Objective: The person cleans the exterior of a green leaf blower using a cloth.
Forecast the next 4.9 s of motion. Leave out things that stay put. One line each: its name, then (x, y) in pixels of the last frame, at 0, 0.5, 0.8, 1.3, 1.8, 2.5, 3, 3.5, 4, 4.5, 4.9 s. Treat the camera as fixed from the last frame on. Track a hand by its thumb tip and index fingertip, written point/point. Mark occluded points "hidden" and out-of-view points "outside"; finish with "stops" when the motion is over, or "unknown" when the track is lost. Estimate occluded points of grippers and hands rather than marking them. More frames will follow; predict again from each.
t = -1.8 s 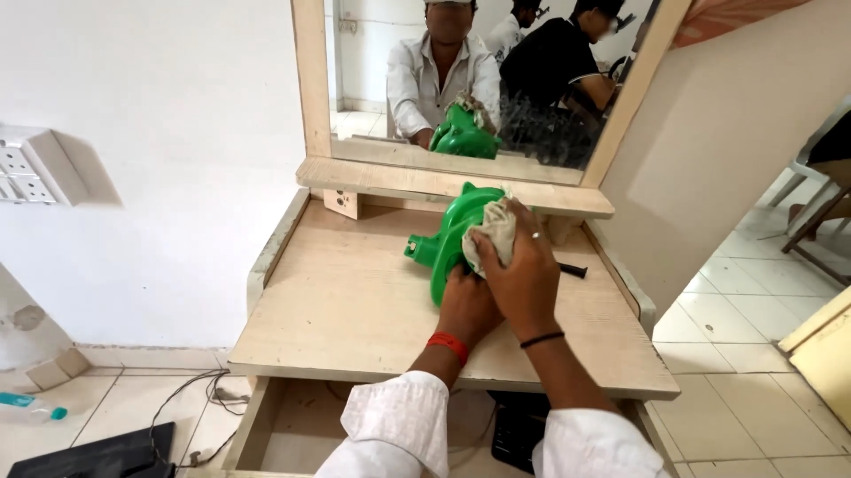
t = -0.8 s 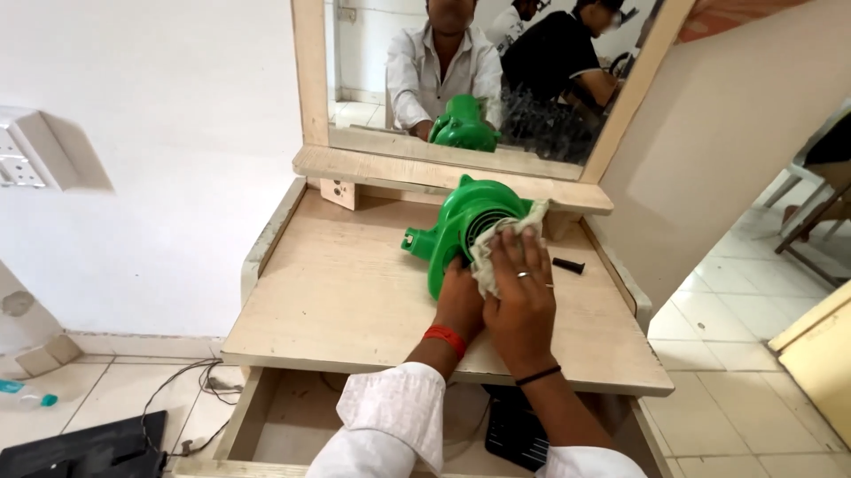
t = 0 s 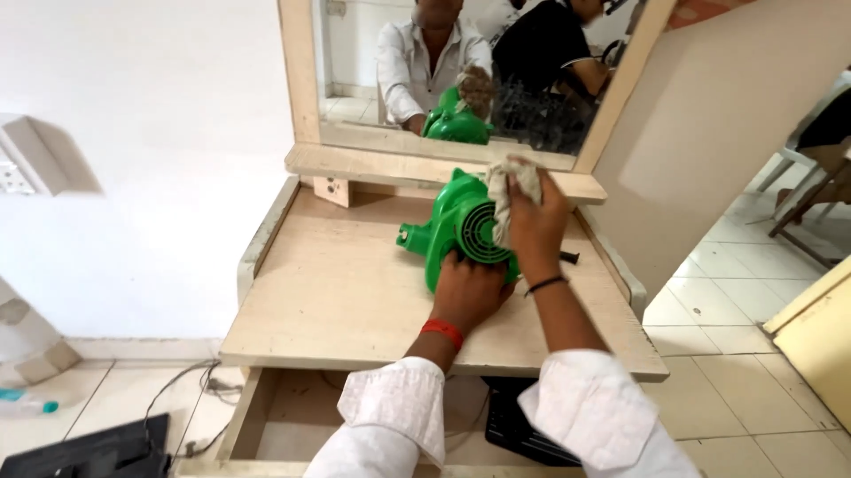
off-white cleaning cloth: (511, 197) (507, 261) (504, 252) (502, 232) (485, 167) (502, 237) (521, 255) (482, 235) (495, 192) (463, 192) (522, 213)
left hand: (514, 281)/(501, 263) (509, 276)/(506, 249) (502, 270)/(501, 248) (502, 261)/(503, 245) (510, 265)/(499, 254) (498, 264)/(496, 253) (497, 273)/(495, 272) (488, 274)/(484, 250) (501, 278)/(494, 268) (494, 267)/(488, 242) (500, 278)/(494, 270)
right hand: (504, 184)/(503, 166) (515, 282)/(489, 256) (514, 279)/(489, 249) (506, 261)/(483, 223) (483, 174)/(485, 163) (502, 265)/(496, 230) (513, 264)/(520, 237) (463, 268)/(446, 253) (489, 190)/(500, 170) (455, 228)/(442, 192) (524, 209)/(529, 184)

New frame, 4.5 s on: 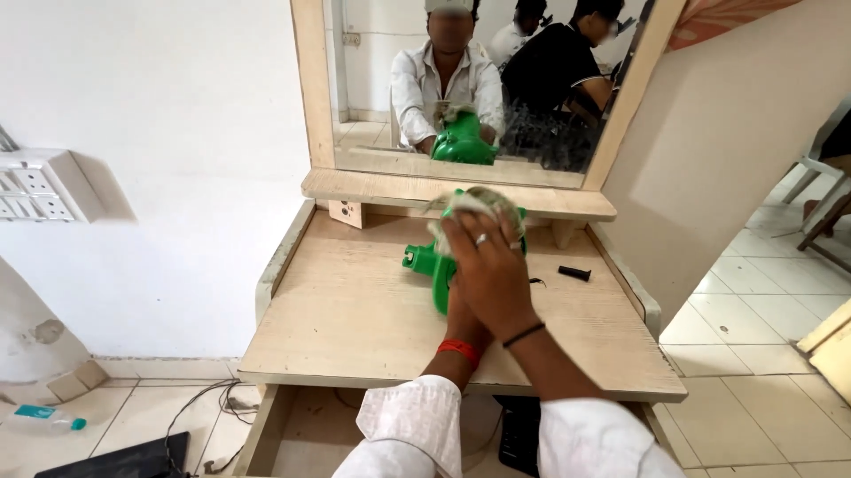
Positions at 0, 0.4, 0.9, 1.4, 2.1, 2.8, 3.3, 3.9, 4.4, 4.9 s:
off-white cleaning cloth: (469, 216) (528, 235) (479, 185) (516, 236) (522, 212) (502, 204) (508, 251) (519, 245) (480, 214) (532, 256)
left hand: (503, 288)/(498, 263) (510, 299)/(504, 291) (511, 295)/(506, 285) (502, 289)/(498, 265) (513, 297)/(508, 291) (514, 301)/(509, 296) (505, 289)/(498, 262) (515, 300)/(512, 291) (511, 291)/(505, 266) (510, 297)/(507, 294)
right hand: (463, 252)/(449, 217) (530, 231)/(535, 207) (485, 205)/(469, 181) (480, 262)/(484, 220) (520, 210)/(532, 190) (501, 211)/(498, 183) (463, 280)/(447, 248) (514, 243)/(522, 223) (453, 240)/(433, 221) (541, 245)/(542, 222)

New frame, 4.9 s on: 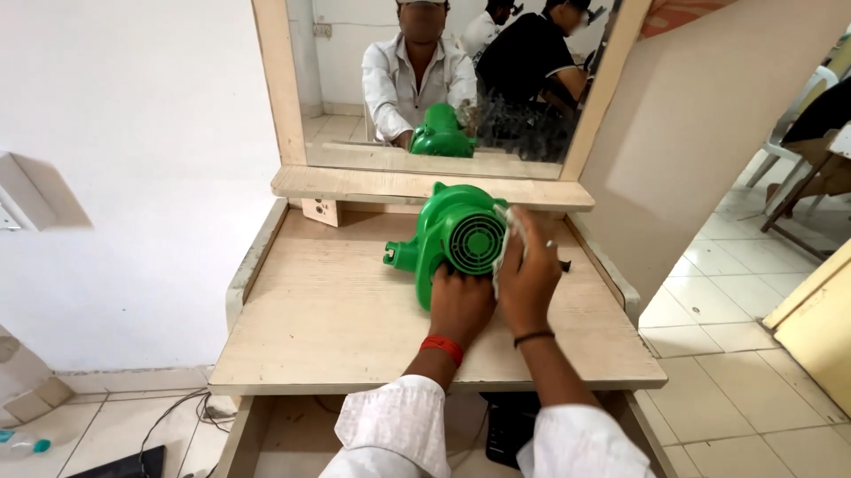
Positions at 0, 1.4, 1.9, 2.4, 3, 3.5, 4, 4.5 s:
off-white cleaning cloth: (505, 243) (478, 240) (510, 221) (491, 236) (486, 239) (458, 209) (503, 286) (518, 293)
left hand: (486, 285)/(483, 282) (483, 282)/(478, 254) (491, 281)/(487, 277) (485, 282)/(479, 261) (483, 285)/(481, 265) (488, 285)/(482, 272) stops
right hand: (514, 232)/(514, 209) (440, 269)/(422, 235) (515, 199)/(519, 185) (465, 261)/(456, 234) (465, 266)/(460, 234) (453, 214)/(444, 189) (509, 261)/(515, 246) (533, 263)/(534, 254)

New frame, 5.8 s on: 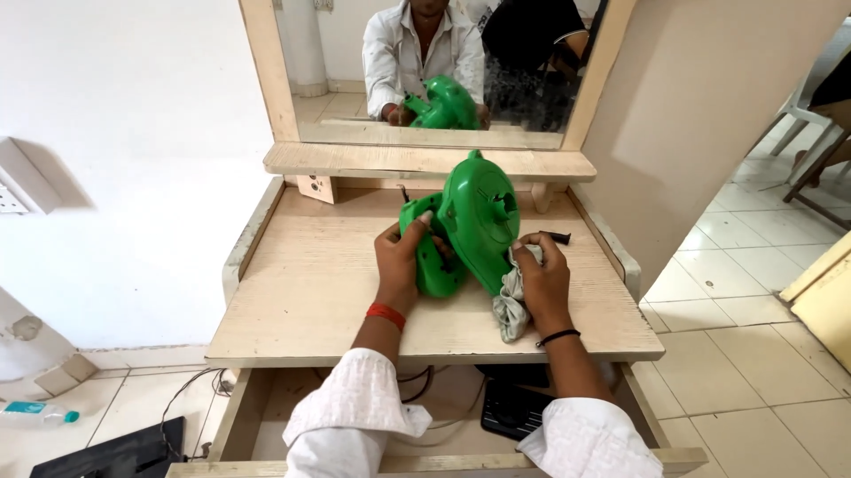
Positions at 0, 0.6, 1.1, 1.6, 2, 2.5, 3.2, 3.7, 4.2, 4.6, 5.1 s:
green leaf blower: (465, 226) (465, 221) (449, 227) (447, 222) (458, 216) (458, 224) (443, 213) (436, 207) (431, 208) (446, 207) (450, 207)
off-white cleaning cloth: (513, 295) (517, 251) (457, 193) (442, 197) (474, 243) (478, 148) (499, 247) (489, 260) (496, 275) (508, 268) (524, 254)
left hand: (426, 214)/(432, 224) (423, 215)/(428, 226) (426, 241)/(431, 226) (422, 236)/(428, 227) (429, 236)/(427, 223) (424, 237)/(426, 224) (413, 213)/(413, 208) (426, 228)/(422, 221) (407, 221)/(393, 218) (442, 240)/(439, 224) (449, 235)/(444, 213)
right hand: (514, 243)/(515, 247) (509, 252)/(549, 212) (465, 211)/(446, 181) (444, 232)/(432, 189) (488, 282)/(470, 247) (489, 160)/(471, 134) (500, 255)/(490, 217) (482, 261)/(477, 223) (485, 257)/(489, 235) (500, 248)/(506, 221) (527, 240)/(568, 201)

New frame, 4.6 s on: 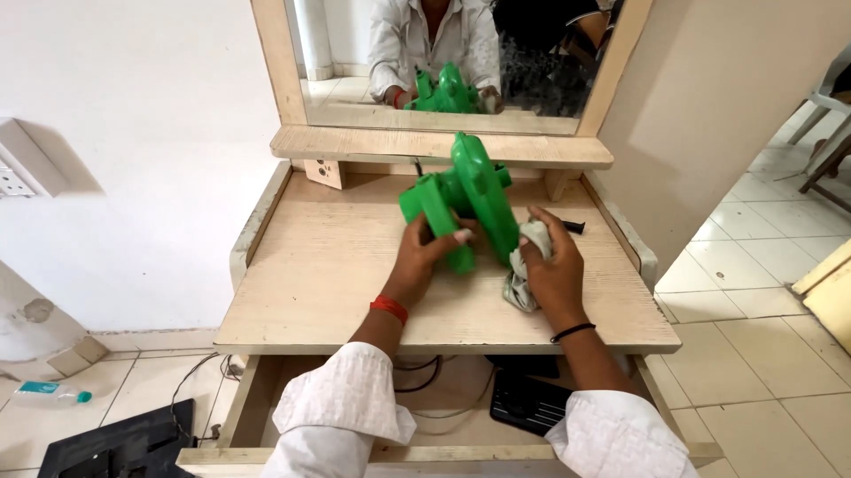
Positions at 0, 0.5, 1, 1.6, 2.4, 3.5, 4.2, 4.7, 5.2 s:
off-white cleaning cloth: (527, 264) (545, 249) (538, 235) (509, 219) (491, 195) (481, 234) (488, 228) (513, 273) (534, 269)
left hand: (460, 235)/(456, 218) (468, 230)/(461, 206) (476, 237)/(450, 200) (463, 238)/(434, 191) (464, 242)/(443, 201) (456, 239)/(443, 204) (455, 240)/(447, 207) (457, 223)/(449, 205) (422, 241)/(423, 213)
right hand: (519, 243)/(525, 216) (547, 235)/(592, 195) (533, 229)/(548, 218) (495, 214)/(504, 183) (485, 224)/(483, 177) (481, 229)/(473, 197) (494, 204)/(472, 187) (504, 252)/(495, 235) (536, 236)/(531, 222)

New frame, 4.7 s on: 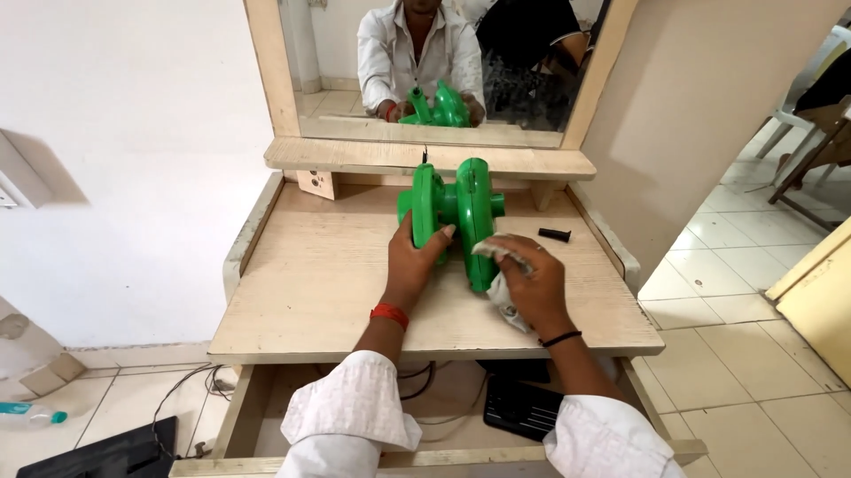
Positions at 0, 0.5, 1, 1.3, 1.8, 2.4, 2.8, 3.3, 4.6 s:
off-white cleaning cloth: (504, 280) (524, 276) (522, 276) (514, 280) (515, 280) (525, 273) (510, 274) (536, 213) (507, 229)
left hand: (449, 231)/(441, 214) (414, 250)/(415, 222) (394, 229)/(374, 189) (420, 214)/(406, 161) (410, 214)/(380, 182) (436, 227)/(378, 174) (451, 261)/(419, 187) (434, 262)/(421, 184) (451, 251)/(427, 202)
right hand: (495, 259)/(486, 242) (525, 243)/(520, 229) (516, 247)/(513, 224) (505, 254)/(500, 233) (506, 254)/(500, 236) (528, 260)/(545, 217) (504, 281)/(524, 231) (527, 231)/(535, 202) (505, 224)/(519, 192)

